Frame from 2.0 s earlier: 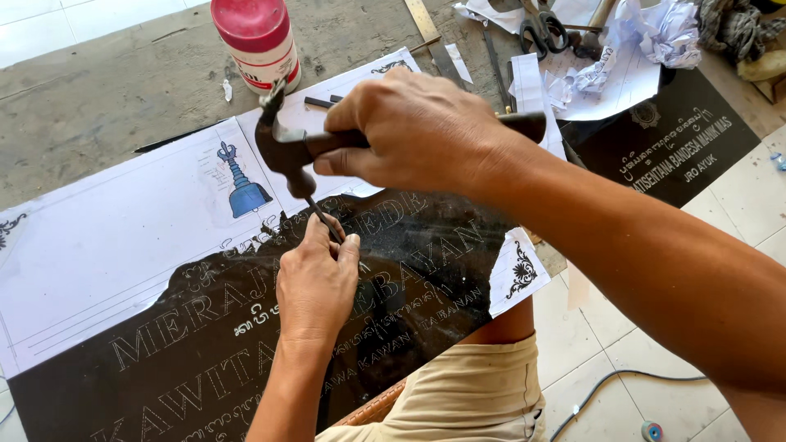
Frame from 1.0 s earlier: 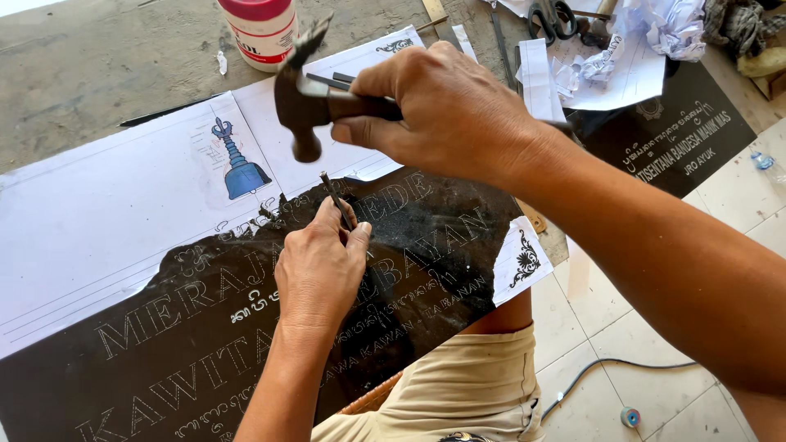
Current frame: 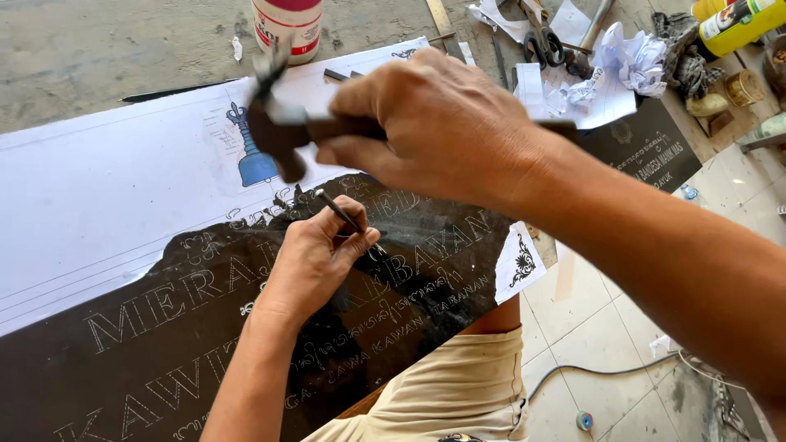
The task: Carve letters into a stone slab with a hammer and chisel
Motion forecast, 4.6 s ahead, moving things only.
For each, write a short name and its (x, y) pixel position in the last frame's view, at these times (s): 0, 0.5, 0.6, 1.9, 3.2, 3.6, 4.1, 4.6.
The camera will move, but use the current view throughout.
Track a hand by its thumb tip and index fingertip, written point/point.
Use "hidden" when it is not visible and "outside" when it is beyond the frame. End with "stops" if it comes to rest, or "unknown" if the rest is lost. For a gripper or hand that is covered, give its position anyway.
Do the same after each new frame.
claw hammer with dark handle: (332, 128) (365, 130) (360, 114) (420, 151) (410, 151) (244, 265) (196, 247) (242, 162)
thin steel chisel: (345, 217) (354, 216) (351, 215) (89, 295) (241, 295) (263, 318) (264, 284) (265, 248)
left hand: (377, 235)/(361, 237) (380, 237)/(365, 237) (380, 237)/(364, 237) (88, 319)/(80, 289) (293, 283)/(271, 290) (280, 294)/(259, 290) (288, 282)/(263, 275) (304, 254)/(293, 264)
right hand: (321, 153)/(351, 144) (351, 148)/(368, 142) (350, 146)/(369, 139) (409, 161)/(403, 162) (395, 167)/(408, 177) (254, 279)/(288, 244) (205, 263)/(266, 233) (236, 196)/(271, 186)

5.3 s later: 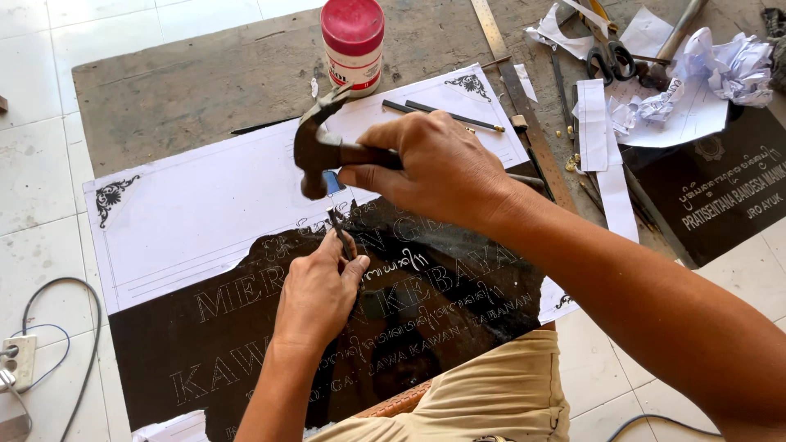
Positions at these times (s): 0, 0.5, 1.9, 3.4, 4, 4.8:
claw hammer with dark handle: (359, 155) (380, 167) (285, 241) (393, 155) (456, 214) (322, 214)
thin steel chisel: (341, 237) (358, 240) (326, 276) (350, 237) (270, 285) (322, 276)
left hand: (362, 260)/(355, 262) (370, 263)/(357, 262) (355, 281)/(342, 284) (353, 263)/(353, 252) (310, 288)/(303, 288) (343, 269)/(333, 281)
right hand: (347, 183)/(363, 178) (369, 184)/(396, 187) (277, 263)/(285, 240) (379, 180)/(386, 174) (432, 241)/(449, 238) (313, 238)/(334, 221)

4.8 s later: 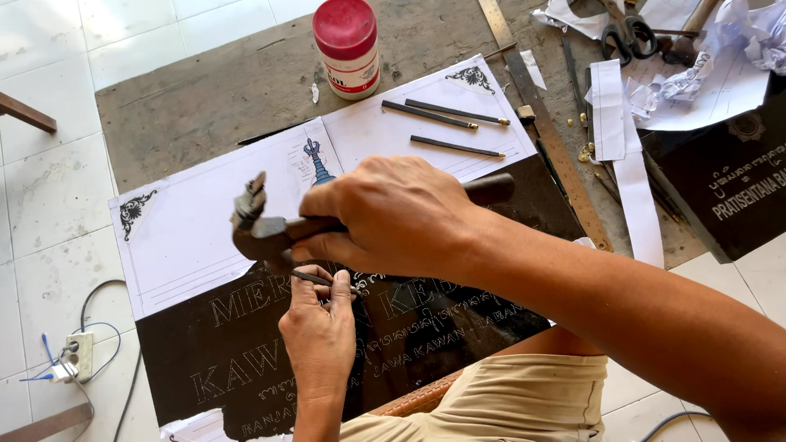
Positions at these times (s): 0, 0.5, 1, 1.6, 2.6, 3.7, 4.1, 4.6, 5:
claw hammer with dark handle: (305, 227) (285, 208) (320, 170) (358, 170) (415, 195) (354, 176) (416, 181) (482, 210) (473, 217)
thin steel chisel: (322, 281) (318, 268) (327, 250) (347, 246) (323, 264) (352, 247) (373, 248) (287, 269) (217, 287)
left hand: (342, 274)/(332, 285) (348, 270)/(338, 278) (353, 263)/(344, 270) (361, 265)/(350, 269) (353, 279)/(342, 271) (365, 275)/(355, 272) (373, 276)/(371, 272) (340, 309)/(352, 284) (246, 290)/(259, 277)
right hand: (294, 251)/(319, 232) (279, 233)/(311, 222) (308, 194)/(342, 192) (344, 184)/(366, 194) (398, 221)/(399, 205) (340, 199)/(361, 207) (400, 200)/(403, 196) (464, 207)/(462, 208) (457, 226)/(452, 222)

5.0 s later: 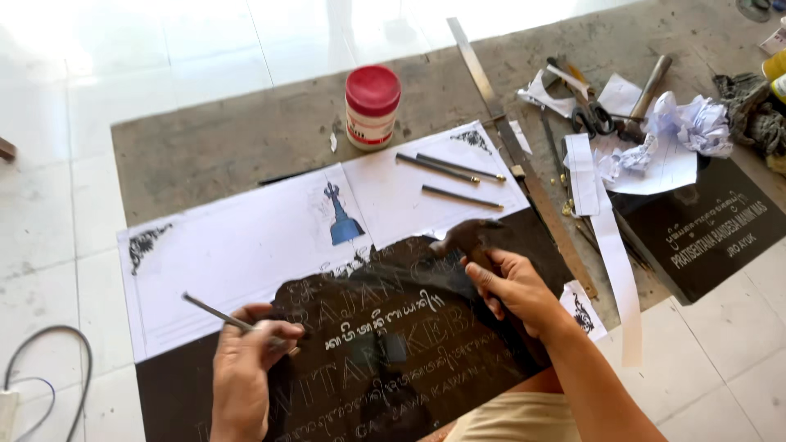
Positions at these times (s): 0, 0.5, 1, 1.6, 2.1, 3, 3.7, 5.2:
claw hammer with dark handle: (481, 260) (483, 260) (511, 222) (484, 224) (433, 214) (334, 250) (292, 329) (417, 208)
thin steel chisel: (236, 323) (399, 287) (411, 283) (407, 280) (385, 277) (352, 302) (353, 340) (372, 283)
left hand: (265, 327)/(278, 313) (400, 312)/(387, 308) (403, 311)/(401, 303) (396, 314)/(400, 306) (388, 312)/(385, 305) (377, 316)/(362, 322) (367, 335)/(357, 336) (384, 307)/(366, 306)
right hand: (468, 267)/(461, 264) (469, 264)/(471, 276) (494, 237)/(494, 227) (463, 238)/(463, 227) (417, 231)/(417, 225) (326, 277)/(342, 259) (292, 345)/(327, 323) (406, 232)/(424, 234)

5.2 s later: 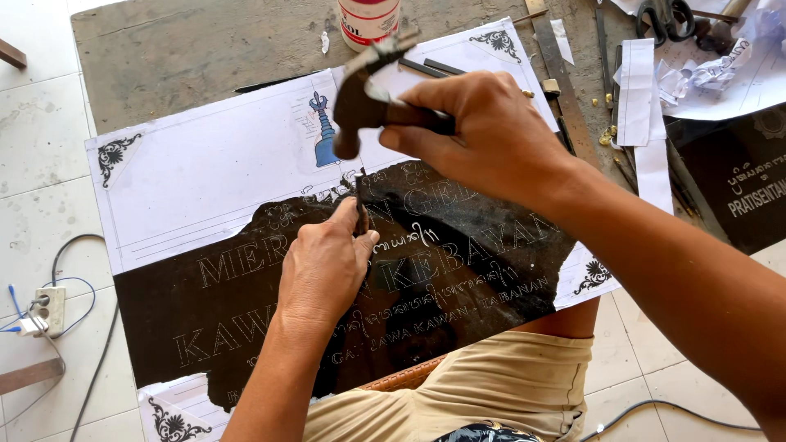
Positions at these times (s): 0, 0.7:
claw hammer with dark handle: (405, 115) (297, 138)
thin steel chisel: (361, 209) (328, 228)
left hand: (373, 236)/(353, 234) (356, 237)/(347, 244)
right hand: (390, 146)/(413, 150) (291, 171)/(321, 162)

